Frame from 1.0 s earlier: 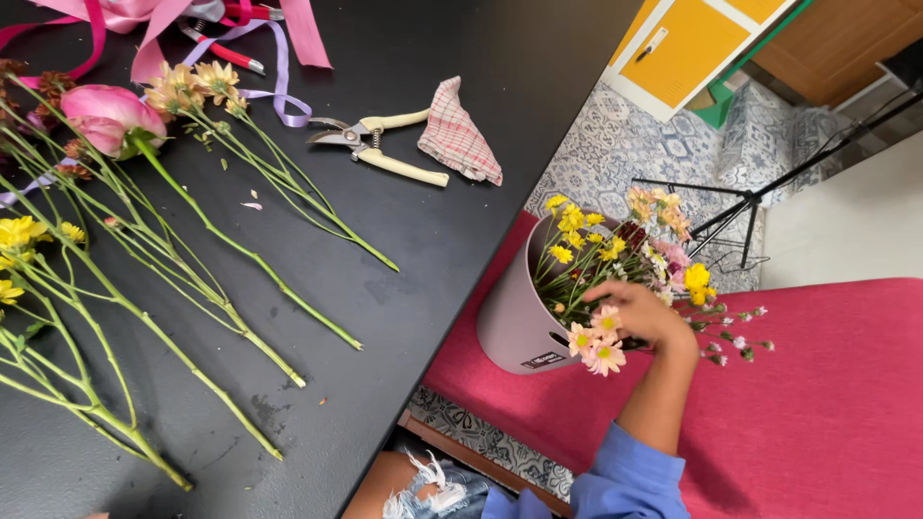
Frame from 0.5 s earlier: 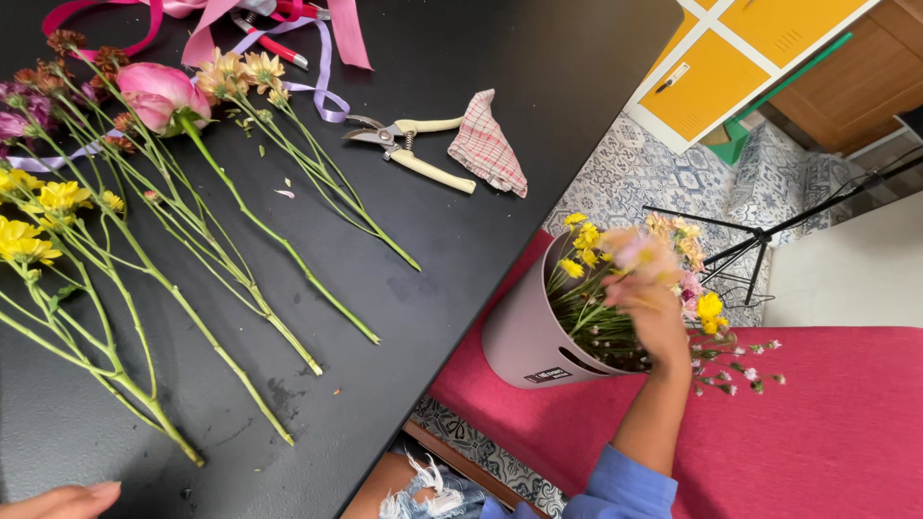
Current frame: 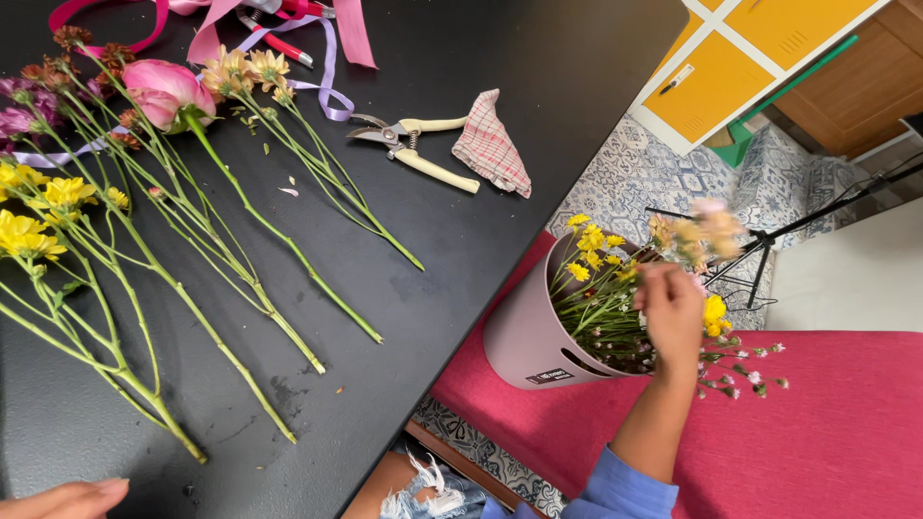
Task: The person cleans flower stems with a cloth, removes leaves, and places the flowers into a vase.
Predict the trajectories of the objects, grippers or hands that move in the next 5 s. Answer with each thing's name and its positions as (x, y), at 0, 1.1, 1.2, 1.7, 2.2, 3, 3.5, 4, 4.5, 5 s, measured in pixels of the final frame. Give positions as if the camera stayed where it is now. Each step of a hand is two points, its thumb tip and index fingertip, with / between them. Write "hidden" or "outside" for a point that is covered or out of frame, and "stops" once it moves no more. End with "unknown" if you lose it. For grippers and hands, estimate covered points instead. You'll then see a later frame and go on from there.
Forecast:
peach chrysanthemum stem: (666, 265) (713, 230) (690, 222) (302, 245) (306, 180) (267, 181) (264, 180) (261, 187) stops
pink checked cloth: (490, 147) (490, 147) (490, 147) (490, 147) (490, 147) (442, 149) (314, 231) (325, 246) (337, 259) (335, 253)
left hand: outside/(132, 486) (93, 474)/(138, 461) (111, 470)/(145, 446) (273, 301)/(296, 267) (329, 208)/(326, 180) (300, 196)/(281, 192) (295, 195)/(292, 196) (292, 201)/(290, 201) (293, 208)/(295, 210) (290, 198)/(289, 199)
right hand: (647, 275)/(631, 282) (740, 241)/(711, 256) (759, 226)/(722, 243) (292, 72)/(297, 132) (311, 45)/(294, 53) (464, 189)/(458, 167) (326, 256)/(332, 229) (326, 267)/(342, 251) (346, 282)/(361, 262) (339, 276)/(360, 257)

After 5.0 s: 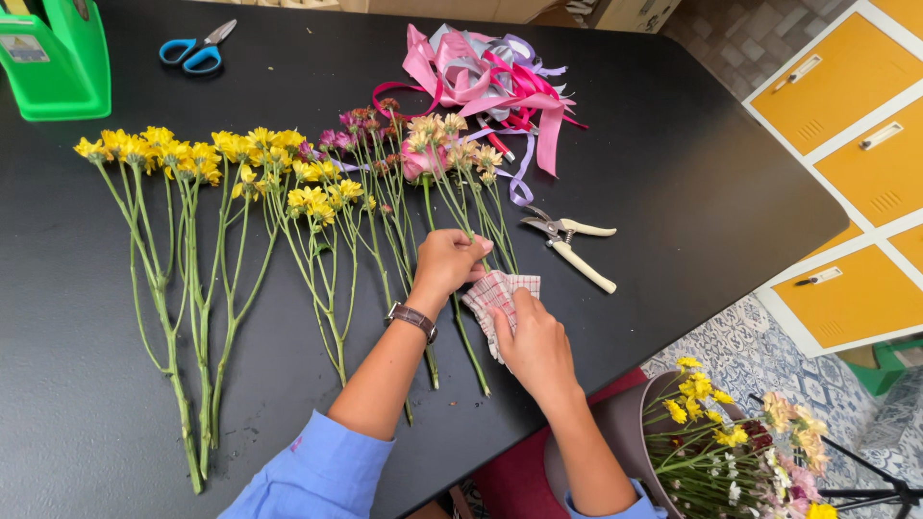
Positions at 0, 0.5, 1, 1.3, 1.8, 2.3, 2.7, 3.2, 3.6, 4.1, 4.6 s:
peach chrysanthemum stem: (464, 234) (470, 225) (486, 227) (476, 228) (476, 222) (478, 228) (477, 226) (474, 221) (473, 230) (475, 243) (475, 243)
pink checked cloth: (496, 298) (494, 294) (506, 303) (521, 310) (534, 281) (513, 310) (515, 319) (542, 311) (662, 272) (649, 255) (649, 255)
left hand: (485, 246)/(479, 247) (491, 239)/(488, 242) (507, 234)/(490, 253) (496, 239)/(495, 243) (498, 234)/(499, 236) (500, 237)/(500, 236) (499, 232)/(493, 247) (495, 227)/(492, 237) (493, 245)/(487, 244) (502, 252)/(465, 229) (453, 250)/(444, 217)
right hand: (497, 315)/(513, 308) (497, 301)/(512, 295) (512, 314)/(531, 327) (558, 299)/(540, 302) (558, 291)/(555, 284) (524, 309)/(523, 299) (531, 318)/(529, 333) (558, 325)/(561, 314) (662, 278)/(678, 274) (570, 257)/(590, 222) (555, 252)/(575, 219)

